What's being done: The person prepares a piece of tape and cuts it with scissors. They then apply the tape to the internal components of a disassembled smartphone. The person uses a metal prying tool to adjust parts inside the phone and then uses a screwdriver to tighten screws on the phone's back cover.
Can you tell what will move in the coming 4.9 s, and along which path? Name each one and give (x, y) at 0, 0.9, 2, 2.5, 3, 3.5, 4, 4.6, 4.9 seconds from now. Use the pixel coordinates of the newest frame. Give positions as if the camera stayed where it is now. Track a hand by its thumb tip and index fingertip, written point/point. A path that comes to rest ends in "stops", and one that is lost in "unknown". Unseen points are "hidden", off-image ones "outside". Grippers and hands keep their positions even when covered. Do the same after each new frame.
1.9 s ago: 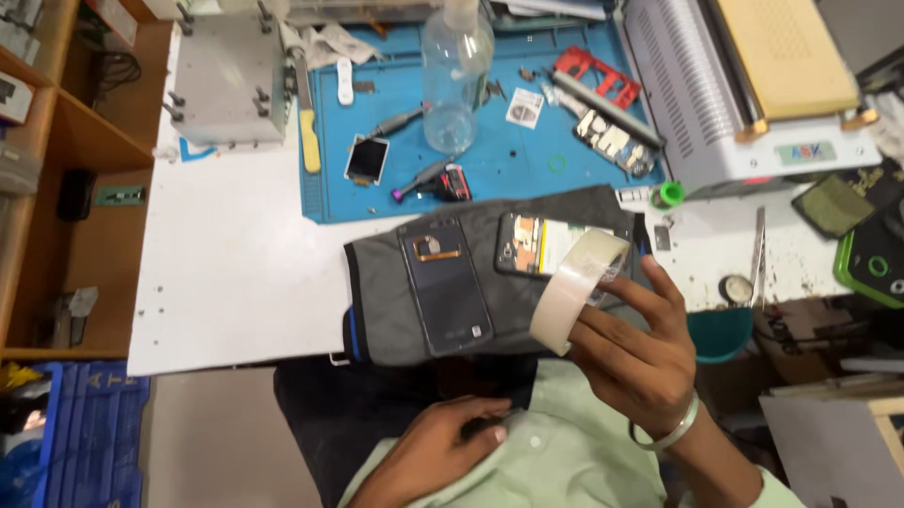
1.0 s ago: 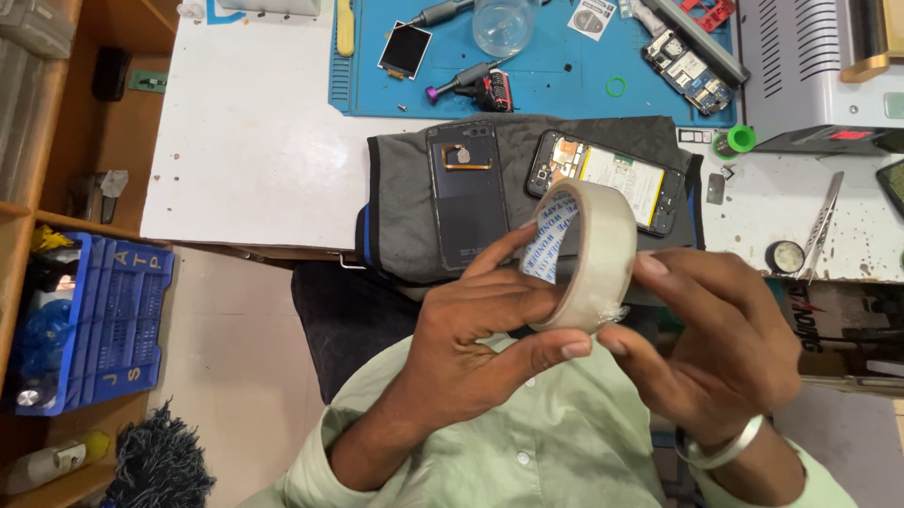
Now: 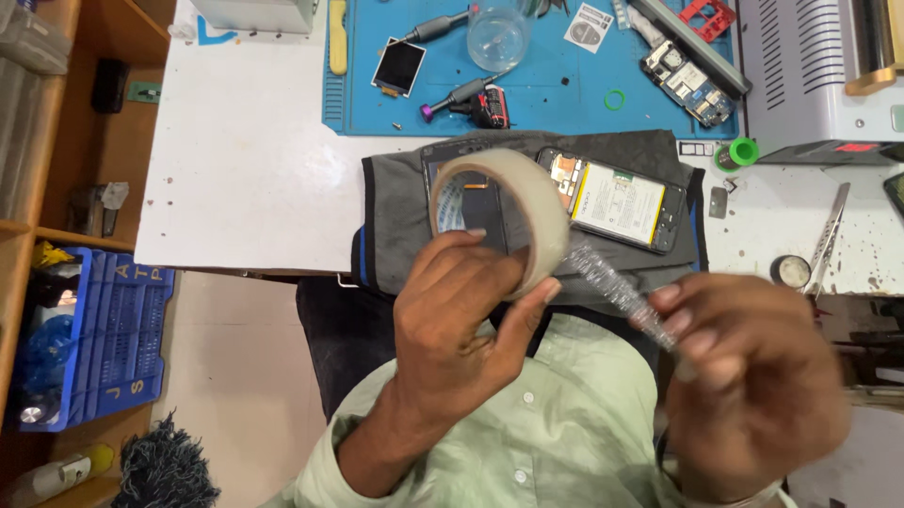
roll of clear tape: (500, 223) (457, 226) (482, 220) (574, 244) (564, 234) (524, 248) (477, 230) (129, 61) outside
left hand: (547, 284)/(530, 261) (539, 282)/(556, 242) (547, 272)/(488, 263) (587, 289)/(552, 270) (511, 274)/(565, 284) (506, 250)/(526, 267) (443, 242)/(460, 242) (39, 132)/(86, 117) outside
right hand: (712, 344)/(694, 338) (565, 355)/(567, 362) (634, 369)/(589, 371) (620, 339)/(591, 344) (586, 345)/(565, 335) (562, 380)/(542, 354) (498, 398)/(483, 380) (179, 348)/(183, 283) outside

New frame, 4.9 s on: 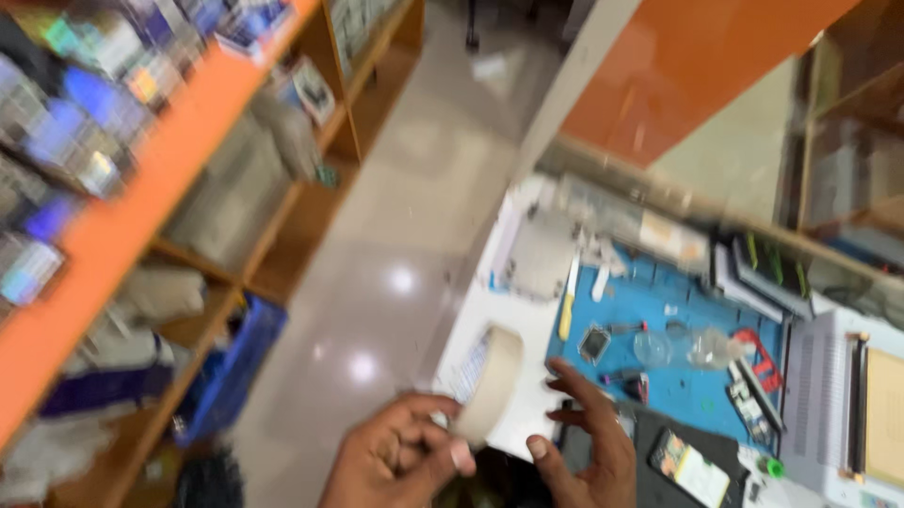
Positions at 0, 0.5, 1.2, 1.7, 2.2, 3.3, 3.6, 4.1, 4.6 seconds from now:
roll of clear tape: (483, 384) (470, 332) (436, 196) (415, 37) outside outside (528, 36) outside outside
left hand: (453, 456)/(455, 413) (437, 460)/(441, 428) (255, 257)/(246, 250) outside/(236, 3) outside outside outside outside outside
right hand: (520, 441)/(554, 370) (575, 419)/(584, 402) (488, 167)/(495, 162) (457, 53)/(461, 46) outside outside outside unknown

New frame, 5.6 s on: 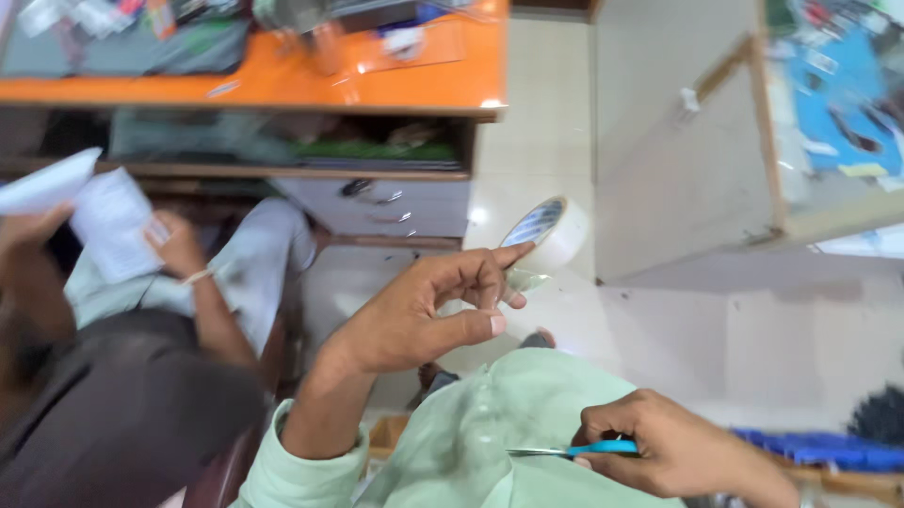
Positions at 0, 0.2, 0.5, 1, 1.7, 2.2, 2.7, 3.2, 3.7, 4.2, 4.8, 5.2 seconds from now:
roll of clear tape: (545, 236) (722, 332) outside outside outside outside outside outside outside outside outside outside
teal-handled scissors: (576, 450) outside outside outside outside outside outside outside outside outside outside outside
left hand: (497, 327)/(476, 319) (609, 402)/(584, 384) outside outside outside outside outside outside outside outside outside outside
right hand: (602, 462)/(605, 453) outside outside unknown

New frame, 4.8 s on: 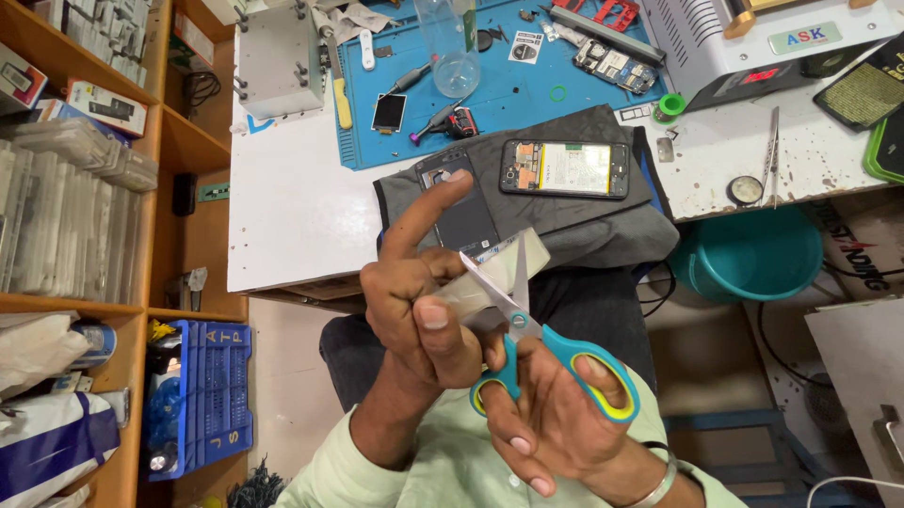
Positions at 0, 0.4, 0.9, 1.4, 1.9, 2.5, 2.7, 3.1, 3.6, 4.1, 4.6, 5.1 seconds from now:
roll of clear tape: (497, 272) (490, 269) (476, 275) (649, 228) (669, 175) stops
teal-handled scissors: (527, 332) (510, 337) (616, 382) (759, 258) (734, 205) (613, 304) (594, 308) (601, 308) (632, 332) (544, 390) stops
piece of clear tape: hidden hidden hidden (499, 283) (507, 319) (521, 350) (518, 355) (520, 348) (521, 322) (530, 336) (508, 331) (509, 340)
left hand: (426, 306)/(429, 283) (401, 291)/(410, 272) (361, 262)/(385, 256) (441, 273)/(464, 265) (469, 328)/(465, 325) (507, 365)/(490, 359) (512, 376)/(492, 365) (505, 374)/(496, 374) (486, 346)/(493, 350) (491, 349)/(492, 356) (496, 354)/(495, 358) (494, 358)/(488, 361)
right hand: (589, 358)/(496, 366) (549, 370)/(484, 371) (561, 435)/(565, 343) (671, 253)/(732, 235) (692, 212)/(733, 198) (575, 339)/(588, 304) (554, 346)/(574, 303) (554, 328)/(585, 297) (600, 375)/(599, 336) (551, 445)/(524, 387) (545, 433)/(527, 396) (541, 441)/(529, 409)

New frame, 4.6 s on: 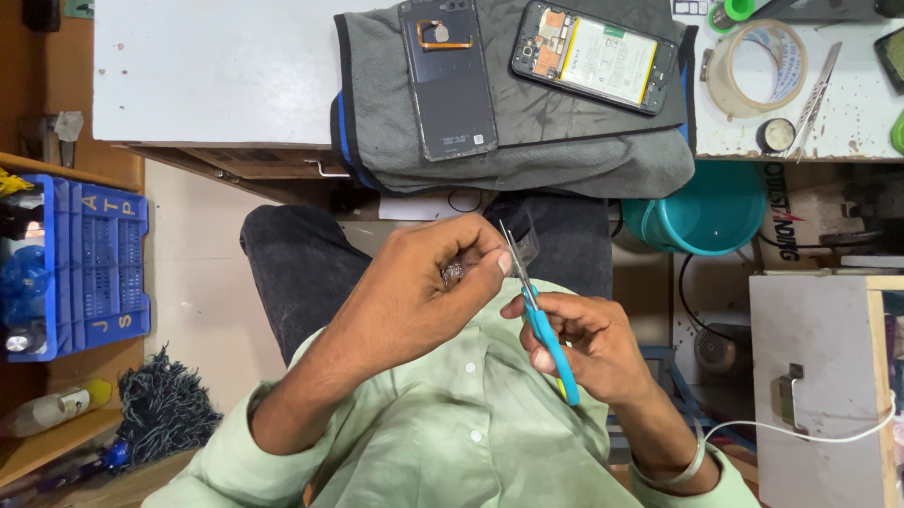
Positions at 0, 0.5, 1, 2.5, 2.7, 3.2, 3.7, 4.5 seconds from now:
teal-handled scissors: (533, 303) (526, 310) (516, 319) (506, 304) (494, 286) (492, 297) (519, 265) (512, 234)
piece of clear tape: (520, 237) (500, 249) (490, 254) (482, 243) (470, 224) (465, 232) (446, 148) (527, 176)
crumpled scrap of clear tape: hidden (452, 277) (442, 243) (233, 156) hidden hidden hidden hidden
left hand: (502, 264)/(496, 269) (498, 269)/(487, 271) (432, 227)/(442, 234) (197, 126)/(266, 138) (260, 28)/outside (451, 205)/(484, 204) (425, 141)/(431, 133) (507, 164)/(504, 176)
right hand: (530, 359)/(512, 315) (519, 364)/(511, 329) (514, 366)/(505, 322) (501, 351)/(493, 308) (491, 338)/(482, 294) (482, 347)/(472, 305) (493, 308)/(504, 248) (488, 270)/(500, 218)

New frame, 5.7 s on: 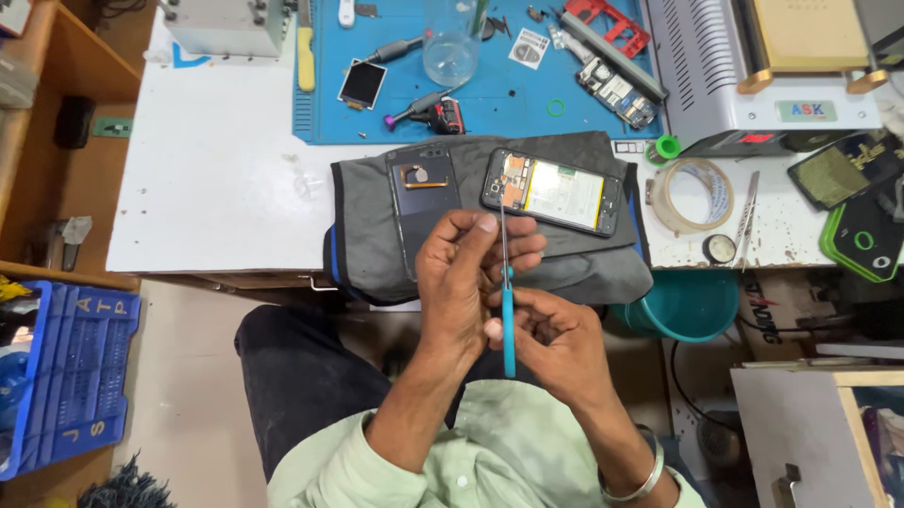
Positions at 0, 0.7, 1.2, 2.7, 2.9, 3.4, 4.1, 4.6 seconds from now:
teal-handled scissors: (507, 285) (498, 283) (476, 325) (481, 395) (469, 398) (463, 378) (463, 384) (452, 378)
piece of clear tape: (503, 226) (488, 227) (454, 287) (589, 207) (543, 178) (522, 166) (524, 169) (528, 173)
left hand: (486, 219)/(495, 224) (442, 203)/(467, 180) (387, 307)/(452, 261) (462, 368)/(501, 340) (454, 364)/(493, 358) (451, 342)/(486, 346) (451, 345)/(483, 351) (442, 338)/(475, 341)
right hand: (491, 327)/(490, 298) (486, 326)/(481, 295) (486, 367)/(512, 344) (590, 210)/(595, 208) (546, 179)/(550, 173) (528, 171)/(527, 162) (514, 214)/(521, 168) (512, 226)/(527, 176)

